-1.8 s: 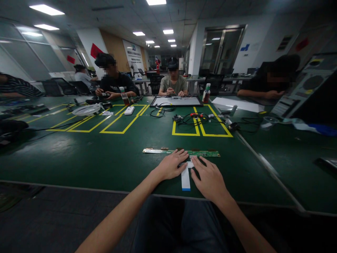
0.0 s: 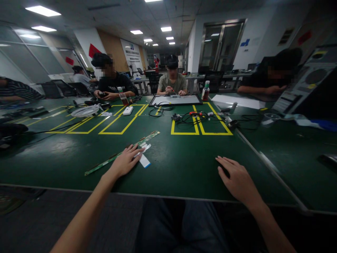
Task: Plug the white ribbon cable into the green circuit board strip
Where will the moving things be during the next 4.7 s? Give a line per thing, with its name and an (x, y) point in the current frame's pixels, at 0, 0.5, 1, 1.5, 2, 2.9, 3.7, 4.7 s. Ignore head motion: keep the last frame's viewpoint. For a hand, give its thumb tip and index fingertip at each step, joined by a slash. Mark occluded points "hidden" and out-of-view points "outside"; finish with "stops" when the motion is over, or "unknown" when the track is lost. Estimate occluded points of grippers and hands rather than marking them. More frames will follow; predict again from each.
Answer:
green circuit board strip: (128, 150) (72, 163) (68, 166) (66, 167) (66, 167) (66, 167) (66, 167) (121, 153)
white ribbon cable: (142, 154) (94, 158) (94, 158) (97, 158) (96, 160) (190, 170) stops
left hand: (141, 155)/(144, 149) (91, 158)/(91, 154) (88, 159)/(84, 152) (91, 160)/(88, 154) (92, 160)/(93, 156) (187, 178)/(195, 164) (123, 154)/(117, 145) (131, 156)/(130, 147)

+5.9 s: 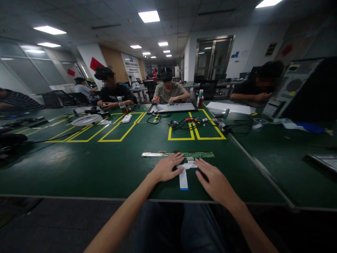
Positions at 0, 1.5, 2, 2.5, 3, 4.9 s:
green circuit board strip: (179, 155) (179, 156) (178, 156) (179, 156) (178, 156) (66, 174)
white ribbon cable: (184, 173) (183, 174) (183, 174) (184, 174) (184, 174) (85, 170)
left hand: (184, 169)/(186, 158) (183, 171)/(188, 159) (182, 171)/(188, 159) (182, 172)/(190, 163) (183, 172)/(190, 164) (79, 170)/(81, 165)
right hand: (198, 172)/(193, 161) (191, 173)/(187, 162) (191, 173)/(187, 161) (192, 173)/(188, 161) (211, 170)/(209, 160) (216, 171)/(213, 162)

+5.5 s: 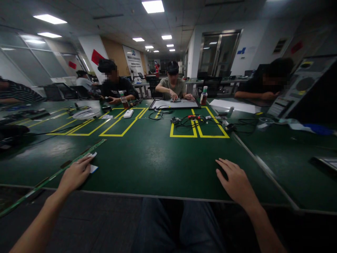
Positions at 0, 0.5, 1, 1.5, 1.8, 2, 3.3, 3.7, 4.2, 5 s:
green circuit board strip: (67, 166) (67, 166) (67, 166) (67, 166) (67, 166) (67, 166) hidden (163, 145) (183, 149) (182, 150)
white ribbon cable: (90, 164) (91, 164) (96, 163) (148, 161) (183, 169) stops
left hand: (91, 163)/(93, 157) (91, 164)/(94, 156) (95, 163)/(94, 156) (149, 164)/(154, 156) (183, 174)/(194, 165) (184, 175)/(195, 164) unknown
right hand: (218, 170)/(216, 160) (218, 170)/(216, 160) (218, 170)/(216, 160) (218, 170)/(215, 160) (219, 170)/(216, 160) (219, 170)/(215, 161) (218, 170)/(216, 160) (218, 170)/(216, 161) (218, 170)/(216, 161) (192, 170)/(188, 159)

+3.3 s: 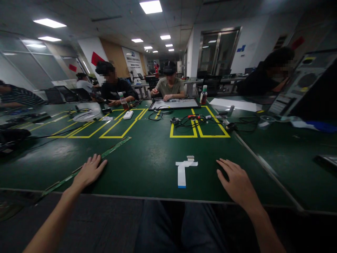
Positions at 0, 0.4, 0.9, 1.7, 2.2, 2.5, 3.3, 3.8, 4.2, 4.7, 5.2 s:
green circuit board strip: hidden (162, 147) (182, 150) (181, 152) stops
right hand: (219, 170)/(216, 161) (219, 170)/(217, 161) (219, 170)/(217, 161) (192, 171)/(188, 160) (194, 172)/(189, 161) (194, 171)/(189, 162) (194, 171)/(189, 161) stops

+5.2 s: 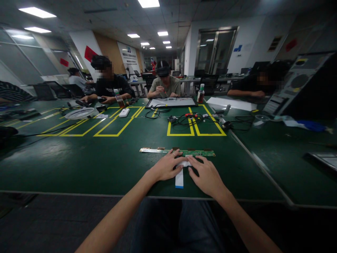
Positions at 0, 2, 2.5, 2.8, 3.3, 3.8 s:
green circuit board strip: (178, 152) (62, 168) (58, 168) stops
white ribbon cable: (180, 171) (81, 167) (78, 166) (79, 167) (81, 167) (84, 167)
left hand: (182, 166)/(189, 159) (81, 162)/(84, 159) (74, 164)/(76, 158) (76, 163)/(75, 159) (76, 163)/(77, 158) (85, 166)/(87, 165)
right hand: (191, 168)/(187, 157) (215, 169)/(213, 160) stops

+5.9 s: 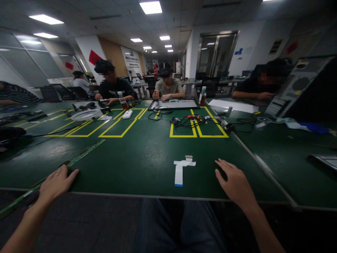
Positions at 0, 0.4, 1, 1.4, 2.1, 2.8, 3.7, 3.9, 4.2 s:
green circuit board strip: (67, 167) (91, 157) (173, 148) (178, 152) stops
left hand: (80, 167)/(71, 165) (114, 155)/(106, 151) (178, 157)/(177, 149) (181, 166)/(182, 152) (186, 171)/(188, 155) (186, 171)/(188, 156) (186, 169)/(188, 156) stops
right hand: (217, 170)/(215, 161) (218, 170)/(215, 161) (217, 170)/(216, 161) (218, 170)/(215, 161) (190, 168)/(186, 160) stops

